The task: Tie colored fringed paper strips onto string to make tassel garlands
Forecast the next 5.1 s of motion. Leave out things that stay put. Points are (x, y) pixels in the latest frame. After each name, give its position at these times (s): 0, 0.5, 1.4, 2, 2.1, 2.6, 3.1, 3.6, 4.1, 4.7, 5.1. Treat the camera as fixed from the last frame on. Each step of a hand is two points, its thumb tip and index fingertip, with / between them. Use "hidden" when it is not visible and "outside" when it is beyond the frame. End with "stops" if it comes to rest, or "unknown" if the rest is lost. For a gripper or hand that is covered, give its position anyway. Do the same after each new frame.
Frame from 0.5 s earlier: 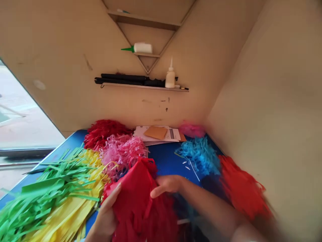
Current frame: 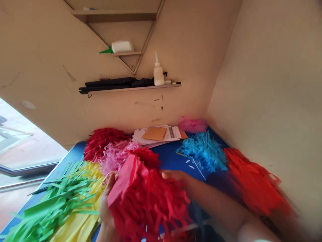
stack of red fringed paper: (143, 195) (157, 163) (159, 156) (164, 156) stops
white string garland with colored tassels: hidden (194, 203) (194, 203) (194, 203) (194, 203) (198, 206) (176, 240) outside stops
left hand: (115, 177)/(126, 174) (153, 156)/(155, 158) (164, 169)/(160, 169) (159, 160)/(157, 153) (157, 158)/(157, 152) (200, 234)/(206, 228) outside (161, 183)/(165, 180) (162, 164)/(160, 160) (155, 148)/(157, 146) (100, 134)/(99, 125)
right hand: (160, 175)/(157, 189) (173, 145)/(169, 152) (172, 168)/(172, 165) (204, 136)/(204, 135) (205, 140)/(204, 136) (221, 221)/(224, 229) outside (184, 180)/(177, 176) (169, 159)/(168, 159) (158, 172)/(162, 164) (159, 167)/(163, 163)

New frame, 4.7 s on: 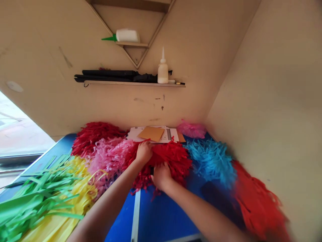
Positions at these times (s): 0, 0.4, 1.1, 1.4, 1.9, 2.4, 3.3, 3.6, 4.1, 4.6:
single red fringed paper strip: hidden (107, 126) (150, 198) (168, 215) (165, 214) (165, 211) (165, 210) (165, 209) (164, 206) (165, 202)
left hand: (150, 149)/(153, 148) (92, 128)/(92, 118) (138, 218)/(148, 201) (159, 225)/(166, 215) (156, 217)/(155, 217) (157, 204)/(151, 212) (161, 221)/(163, 219) (155, 215)/(160, 213) (159, 203)/(154, 213) (161, 209)/(164, 204)
right hand: (150, 175)/(156, 166) (153, 171)/(157, 165) (162, 203)/(159, 188) (205, 215)/(210, 205) (177, 211)/(175, 215) (173, 204)/(175, 206) (175, 222)/(169, 217) (178, 220)/(174, 212) (172, 201)/(178, 208) (172, 203)/(171, 207)

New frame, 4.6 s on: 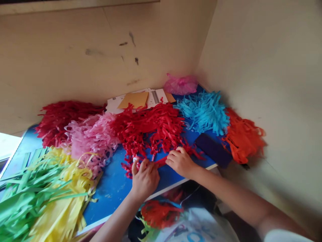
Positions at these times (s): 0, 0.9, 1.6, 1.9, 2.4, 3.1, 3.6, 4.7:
single red fringed paper strip: (161, 163) (161, 163) (157, 164) (158, 164) (156, 164) (156, 164) (158, 186) (162, 199)
left hand: (157, 169)/(160, 165) (152, 169)/(154, 169) (152, 168)/(158, 166) (154, 167)/(157, 167) (154, 165)/(156, 166) (151, 168)/(157, 166) (155, 194)/(164, 191) (158, 190)/(160, 190)
right hand: (168, 162)/(168, 164) (168, 159)/(170, 160) (164, 161)/(165, 163) (162, 160)/(165, 161) (159, 161)/(160, 160) (162, 160)/(163, 162) (160, 194)/(162, 197) (178, 150)/(177, 149)

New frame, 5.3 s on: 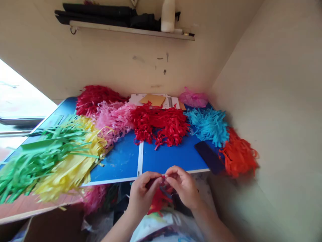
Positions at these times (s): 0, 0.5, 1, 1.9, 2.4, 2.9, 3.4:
single red fringed paper strip: (161, 188) (162, 206) (162, 206) (161, 213) (163, 218) (154, 214) (159, 213)
white string garland with colored tassels: (157, 204) (157, 204) (141, 194) (150, 192) (144, 193) (158, 187) (141, 205)
left hand: (160, 179)/(161, 179) (163, 199)/(164, 200) (164, 205)/(168, 205) (163, 207)/(167, 211) (166, 210)/(167, 215) (159, 205)/(154, 205) (167, 193)/(164, 196)
right hand: (168, 178)/(165, 178) (167, 199)/(166, 197) (170, 202)/(167, 193) (171, 205)/(168, 208) (174, 209)/(169, 212) (186, 189)/(183, 192) (249, 200)/(246, 189)

